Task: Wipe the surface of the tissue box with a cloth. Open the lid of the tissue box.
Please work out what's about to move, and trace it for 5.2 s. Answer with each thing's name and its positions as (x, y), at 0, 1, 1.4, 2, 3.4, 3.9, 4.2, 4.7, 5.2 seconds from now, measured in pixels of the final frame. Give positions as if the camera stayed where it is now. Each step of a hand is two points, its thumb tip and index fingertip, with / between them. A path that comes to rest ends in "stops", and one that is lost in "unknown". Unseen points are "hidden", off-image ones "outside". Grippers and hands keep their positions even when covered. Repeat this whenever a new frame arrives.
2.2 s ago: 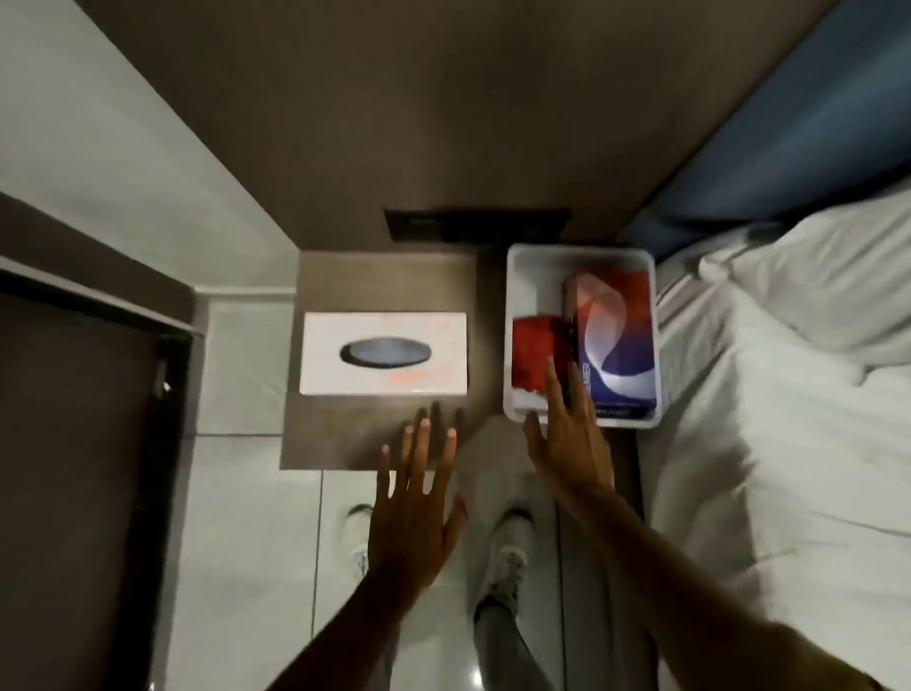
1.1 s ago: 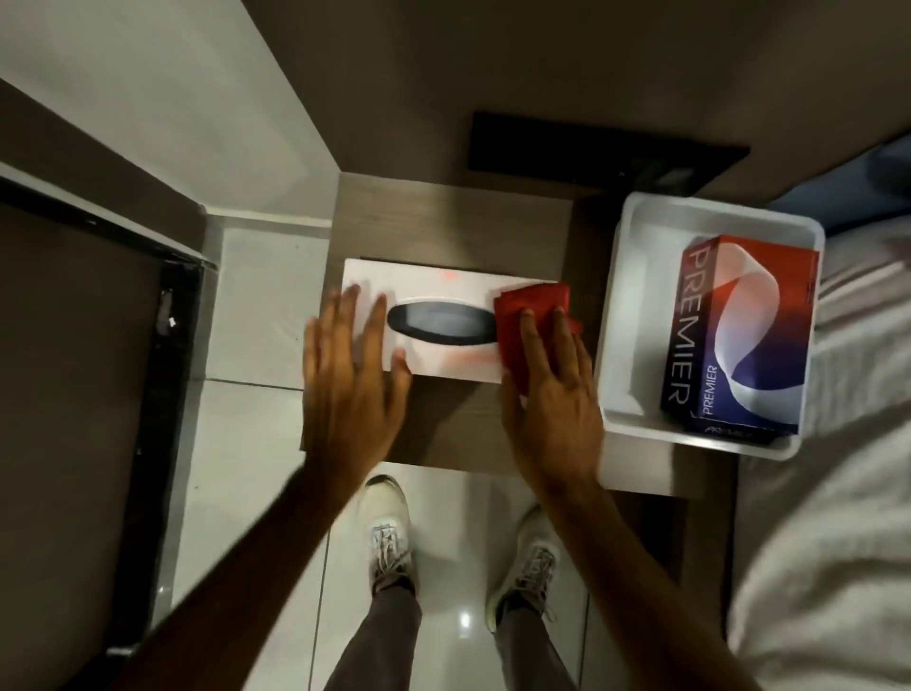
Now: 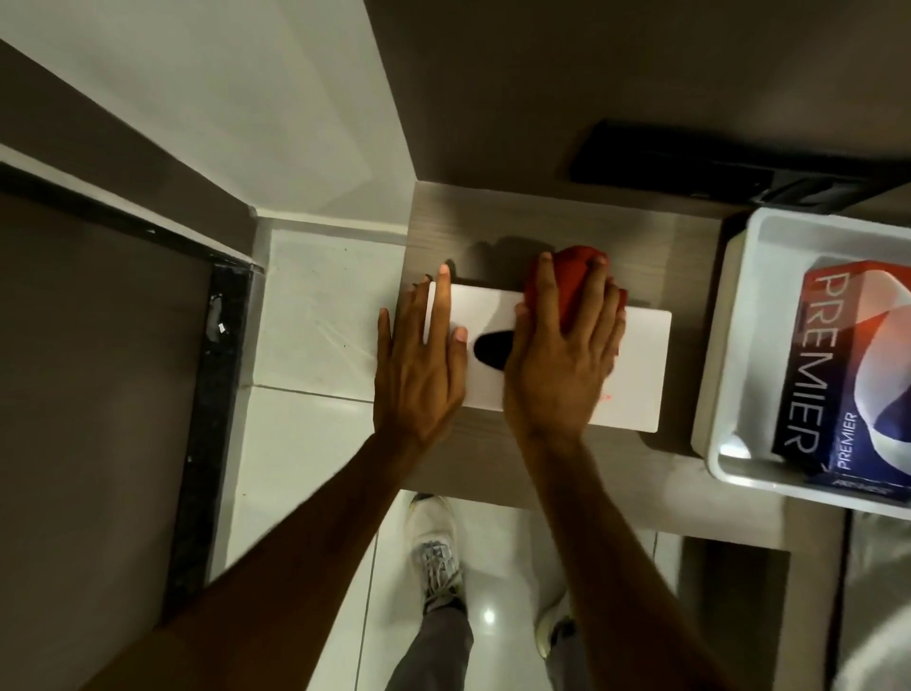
red cloth: (572, 289) (534, 355) (527, 370) (635, 379) (592, 366) (596, 427) (820, 388) (762, 408) (762, 408)
left hand: (464, 328)/(441, 284) (451, 331)/(437, 285) (455, 335)/(437, 290) (453, 328)/(439, 282) (455, 331)/(438, 283) (462, 333)/(445, 278) (480, 340)/(427, 286) (483, 341)/(418, 315) (481, 336)/(421, 303)
right hand: (525, 310)/(563, 266) (503, 415)/(505, 340) (500, 434)/(491, 366) (600, 411)/(630, 360) (556, 415)/(578, 345) (599, 460)/(599, 381) (816, 419)/(862, 391) (668, 393)/(712, 366) (603, 351)/(659, 348)

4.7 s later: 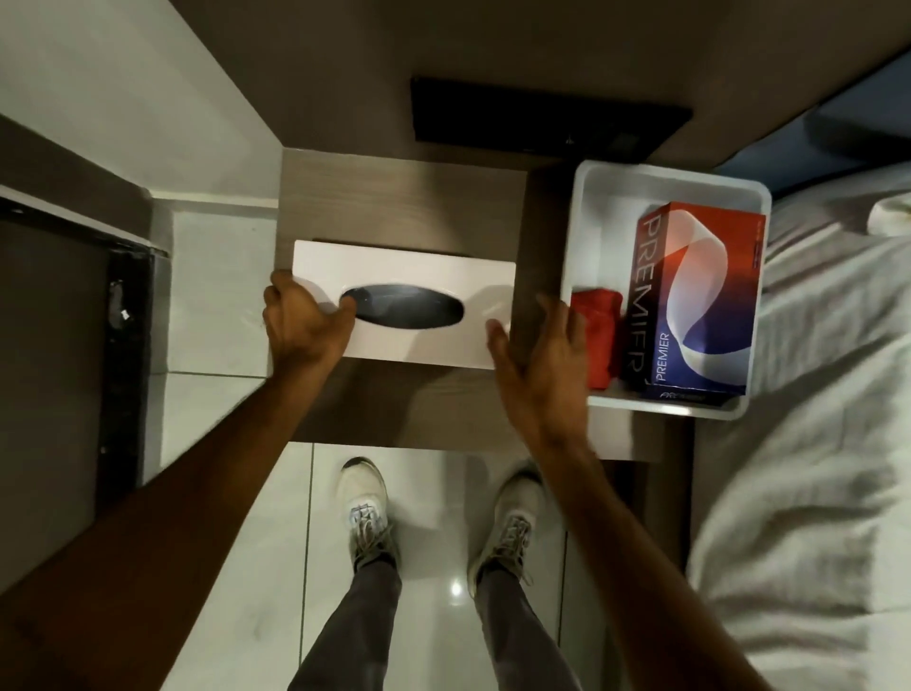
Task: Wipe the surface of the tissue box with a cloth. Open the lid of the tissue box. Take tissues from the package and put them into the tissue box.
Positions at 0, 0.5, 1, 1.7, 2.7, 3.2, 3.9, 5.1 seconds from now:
white tissue box lid with oval slot: (403, 305) (408, 300) (408, 298) (386, 400) stops
red and blue Premier tissue package: (697, 299) (697, 299) (697, 299) (697, 299) (704, 275) (714, 303) (722, 293) (708, 283)
stack of white tissues: hidden hidden hidden hidden hidden hidden (793, 322) (743, 326)
left hand: (352, 295)/(290, 276) (349, 291)/(290, 263) (352, 289)/(294, 253) (341, 393)/(267, 345) (645, 403)/(653, 367) (753, 331)/(721, 277) (742, 327)/(780, 243) (742, 305)/(775, 250)
right hand: (494, 322)/(540, 299) (456, 295)/(513, 292) (461, 294)/(514, 279) (442, 398)/(518, 364) (731, 374)/(729, 328) (813, 316)/(829, 255) (817, 340)/(880, 269) (747, 373)/(753, 321)

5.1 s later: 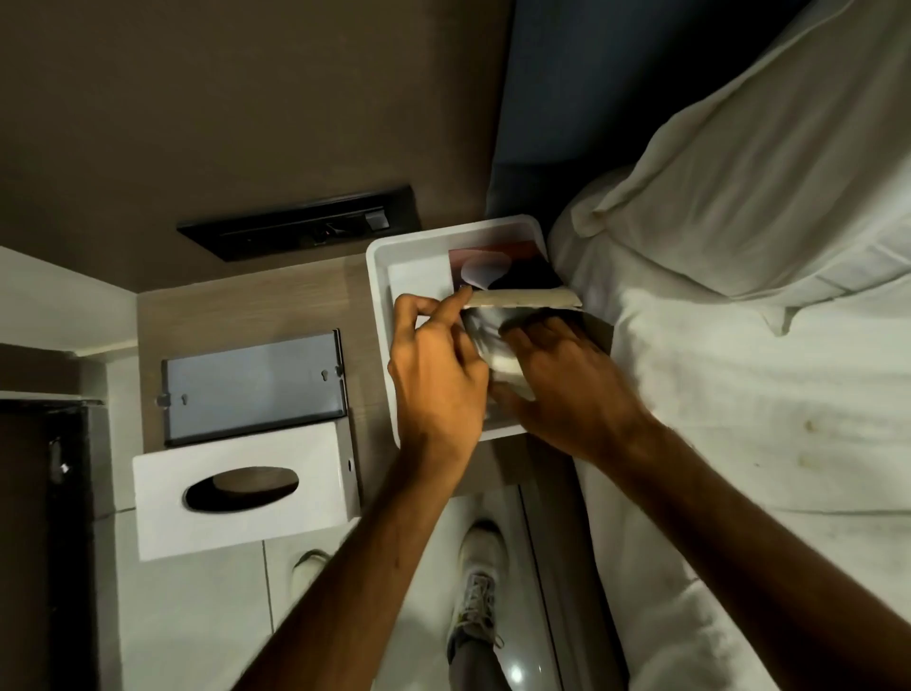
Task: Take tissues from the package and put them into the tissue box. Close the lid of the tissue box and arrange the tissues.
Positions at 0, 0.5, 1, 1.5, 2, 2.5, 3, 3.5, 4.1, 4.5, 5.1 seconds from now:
white tissue box lid with oval slot: (241, 489) (241, 489) (241, 489) (241, 489) (241, 489) (230, 489) (224, 380) (229, 385) (232, 379) (234, 379) (235, 393)
stack of white tissues: (498, 342) (365, 369) (207, 402) (238, 384) (225, 385) stops
left hand: (451, 330)/(461, 280) (416, 381)/(422, 372) (204, 422)/(235, 417) (131, 367)/(170, 373) (87, 388)/(119, 388) (179, 500)/(125, 482) (171, 381)/(120, 364) (180, 386)/(131, 368) (182, 384)/(135, 366) (188, 384)/(140, 366) (186, 399)/(141, 376)

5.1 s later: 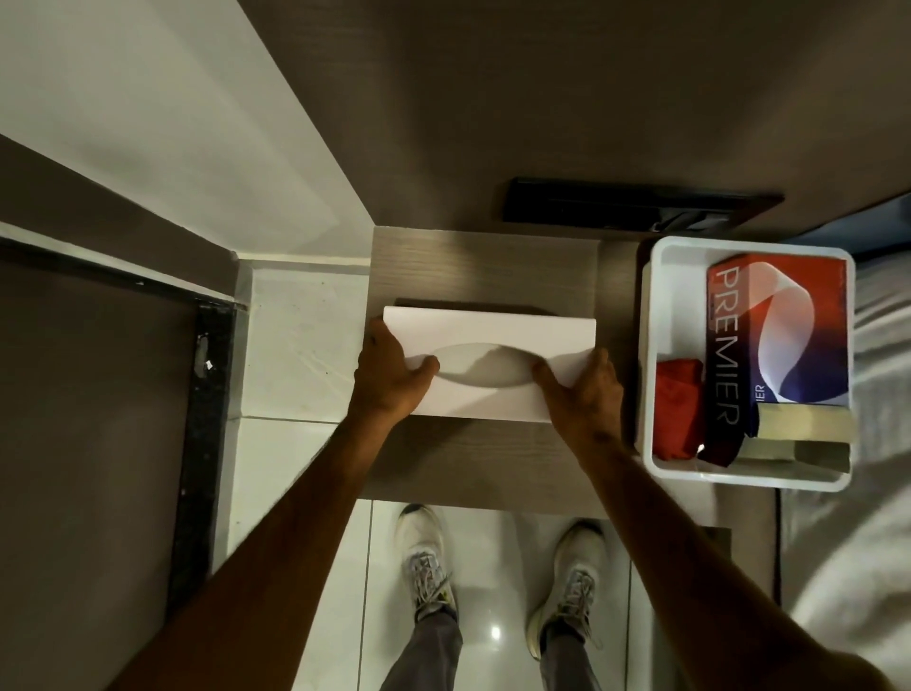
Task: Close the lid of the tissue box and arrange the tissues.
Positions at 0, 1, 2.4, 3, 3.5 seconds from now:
stack of white tissues: (487, 363) (487, 363) (467, 355) stops
left hand: (441, 359)/(391, 320) (431, 346)/(386, 305) (419, 354)/(383, 336) stops
right hand: (536, 361)/(583, 347) (534, 346)/(603, 329) (478, 367)/(486, 364) (486, 355)/(495, 347) (489, 362)/(497, 345)

